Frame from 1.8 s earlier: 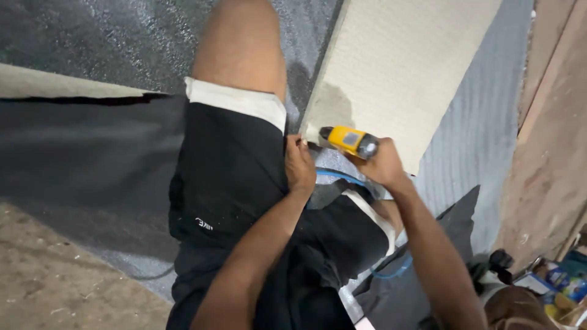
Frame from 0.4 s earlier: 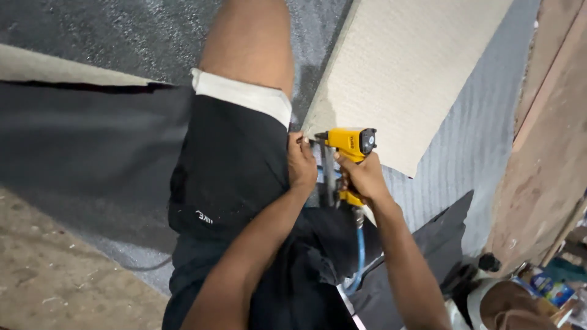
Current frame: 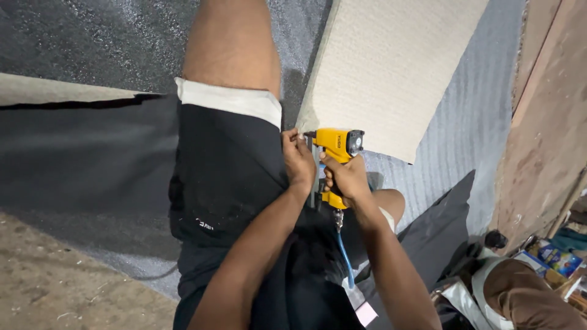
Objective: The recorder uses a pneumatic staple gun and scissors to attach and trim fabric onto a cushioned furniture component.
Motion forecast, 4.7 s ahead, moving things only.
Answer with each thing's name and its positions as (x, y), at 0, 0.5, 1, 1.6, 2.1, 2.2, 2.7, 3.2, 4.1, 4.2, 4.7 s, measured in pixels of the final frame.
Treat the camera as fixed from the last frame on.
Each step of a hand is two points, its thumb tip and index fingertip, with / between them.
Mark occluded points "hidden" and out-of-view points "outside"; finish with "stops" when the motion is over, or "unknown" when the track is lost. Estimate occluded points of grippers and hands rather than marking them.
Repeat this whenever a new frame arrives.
yellow pneumatic staple gun with blue hose: (335, 159) (328, 151) (329, 149) (333, 151) (336, 160) (342, 160) (334, 156) (335, 154) (401, 183) (444, 202) (400, 270)
beige fabric-covered panel: (390, 69) (380, 64) (384, 62) (383, 70) (382, 75) (381, 76) (379, 71) (379, 70) (371, 77) (380, 81) (418, 116)
left hand: (301, 135)/(298, 130) (297, 136)/(297, 128) (299, 132)/(303, 129) (298, 128)/(301, 135) (311, 130)/(300, 134) (308, 134)/(298, 136) (302, 136)/(297, 132) (298, 137)/(296, 129) (300, 144)/(283, 129) (308, 147)/(293, 132) (342, 161)/(346, 149)
right hand: (321, 154)/(323, 159) (315, 149)/(317, 158) (317, 144)/(319, 153) (318, 146)/(318, 156) (322, 154)/(323, 160) (325, 155)/(327, 161) (319, 150)/(322, 157) (316, 149)/(317, 156) (384, 167)/(384, 169) (426, 188)/(425, 186) (385, 259)/(389, 259)

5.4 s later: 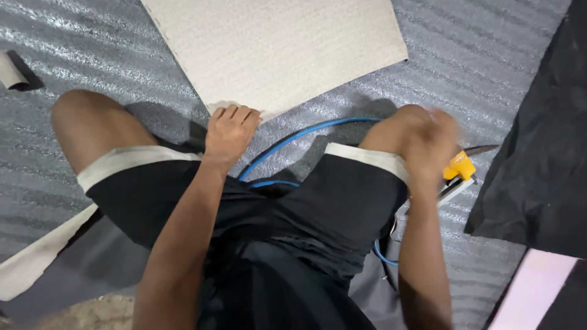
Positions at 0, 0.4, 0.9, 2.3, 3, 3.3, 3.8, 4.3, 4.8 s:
yellow pneumatic staple gun with blue hose: (456, 176) (456, 176) (456, 176) (429, 165) (264, 82) (258, 88) (251, 88) (288, 103) (295, 101)
beige fabric-covered panel: (283, 41) (239, 23) (204, 18) outside stops
left hand: (259, 123)/(258, 115) (254, 122)/(254, 114) (251, 126)/(256, 113) (258, 110)/(280, 86) (259, 112)/(285, 87) (259, 114)/(285, 89) (265, 114)/(286, 93) (263, 112)/(199, 91) (274, 107)/(227, 75)
right hand: (412, 125)/(427, 116) (286, 108)/(276, 97) (279, 112)/(277, 106) (432, 159)/(449, 158) (307, 83)/(308, 99) (295, 90)/(297, 101) (285, 92)/(290, 104) (322, 94)/(321, 105) (330, 94)/(327, 104)

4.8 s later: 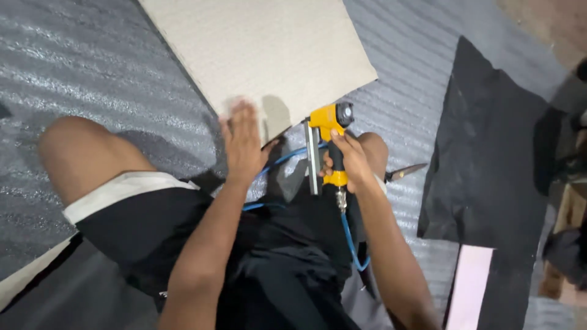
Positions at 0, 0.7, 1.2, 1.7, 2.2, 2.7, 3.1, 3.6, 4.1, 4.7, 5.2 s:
yellow pneumatic staple gun with blue hose: (331, 138) (304, 126) (304, 128) (294, 130) (295, 130) (293, 129) (290, 131) (292, 134) (284, 135) (282, 135) (275, 137)
left hand: (272, 139)/(232, 109) (262, 140)/(278, 115) (265, 142)/(265, 132) (262, 136)/(264, 130) (263, 146)/(267, 137) (262, 151)/(263, 149) (260, 153)/(260, 146) (256, 146)/(254, 137) (255, 144)/(256, 135) (251, 134)/(248, 132) (253, 146)/(248, 144)
right hand: (333, 130)/(327, 137) (299, 119)/(300, 133) (300, 123)/(298, 133) (291, 125)/(288, 133) (292, 122)/(291, 135) (286, 123)/(288, 138) (286, 123)/(286, 137) (285, 128)/(287, 141) (281, 130)/(279, 141) stops

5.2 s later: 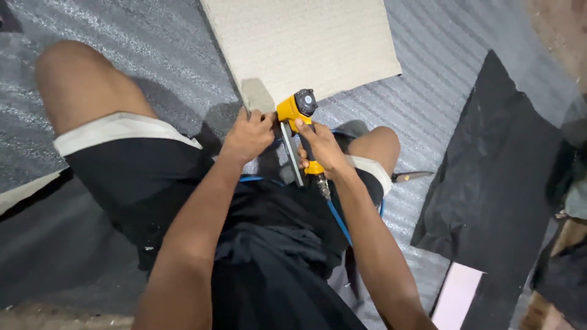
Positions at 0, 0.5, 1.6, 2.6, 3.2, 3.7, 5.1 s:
yellow pneumatic staple gun with blue hose: (301, 127) (300, 130) (398, 143) (411, 256) (416, 247) stops
beige fabric-covered panel: (301, 41) (301, 41) (299, 53) (377, 66) (338, 40) (424, 53) (386, 31)
left hand: (267, 133)/(263, 131) (262, 124)/(251, 119) (262, 130)/(249, 116) (244, 139)/(260, 94) (226, 122)/(217, 62) (335, 129)/(345, 100) (343, 116)/(350, 112)
right hand: (298, 119)/(294, 131) (298, 121)/(293, 132) (413, 139)/(388, 143) (408, 244)/(402, 245) (422, 182)/(424, 179) (348, 111)/(353, 115) (343, 114)/(338, 118)

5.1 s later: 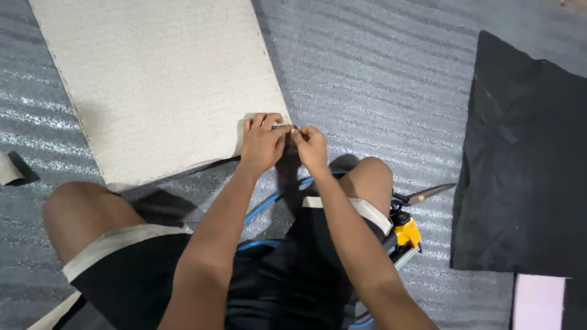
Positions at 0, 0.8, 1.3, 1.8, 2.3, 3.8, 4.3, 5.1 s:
beige fabric-covered panel: (160, 78) (148, 74) (151, 65) (149, 59) (153, 72) (153, 61) (153, 58) (145, 56)
right hand: (295, 131)/(293, 137) (291, 147)/(294, 152) (288, 142)/(292, 142) (291, 136)/(292, 134) (289, 136)/(288, 135) (289, 140)/(289, 131) (294, 139)/(290, 134) (293, 137)/(287, 126)

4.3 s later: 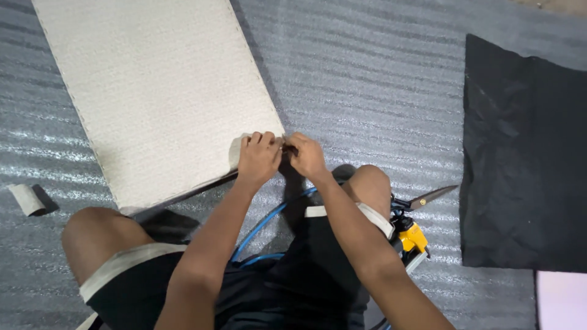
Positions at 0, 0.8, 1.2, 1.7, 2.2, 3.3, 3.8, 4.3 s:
yellow pneumatic staple gun with blue hose: (411, 241) (411, 241) (411, 241) (411, 241) (411, 241) (316, 115) (298, 127) (294, 122)
left hand: (279, 152)/(279, 144) (278, 148)/(278, 141) (277, 151)/(279, 146) (278, 148)/(282, 129) (267, 157)/(284, 130) (273, 158)/(284, 131) (271, 156)/(282, 136) (273, 158)/(284, 137)
right hand: (291, 150)/(287, 145) (290, 148)/(283, 138) (288, 152)/(285, 140) (290, 147)/(286, 139) (401, 182)/(404, 181) (333, 117)/(333, 122) (302, 129)/(304, 138) (299, 126)/(302, 134)

